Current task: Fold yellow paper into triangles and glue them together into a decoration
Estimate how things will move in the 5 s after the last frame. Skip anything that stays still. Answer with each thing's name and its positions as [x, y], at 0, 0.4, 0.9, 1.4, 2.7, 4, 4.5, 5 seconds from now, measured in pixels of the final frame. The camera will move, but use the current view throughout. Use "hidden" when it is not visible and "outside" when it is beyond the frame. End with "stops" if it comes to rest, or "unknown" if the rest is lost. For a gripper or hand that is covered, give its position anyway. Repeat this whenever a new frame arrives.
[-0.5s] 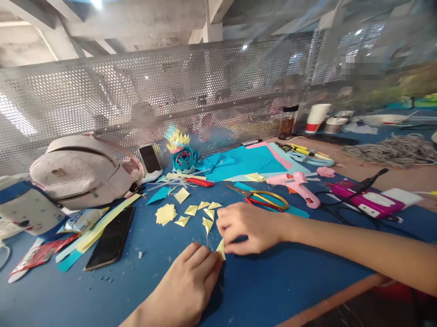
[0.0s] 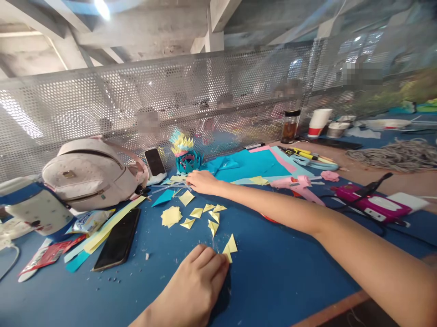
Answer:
scissors with red and yellow handles: [262, 203] [262, 203] [262, 203] hidden [206, 226] [207, 223] [206, 221] [209, 202]

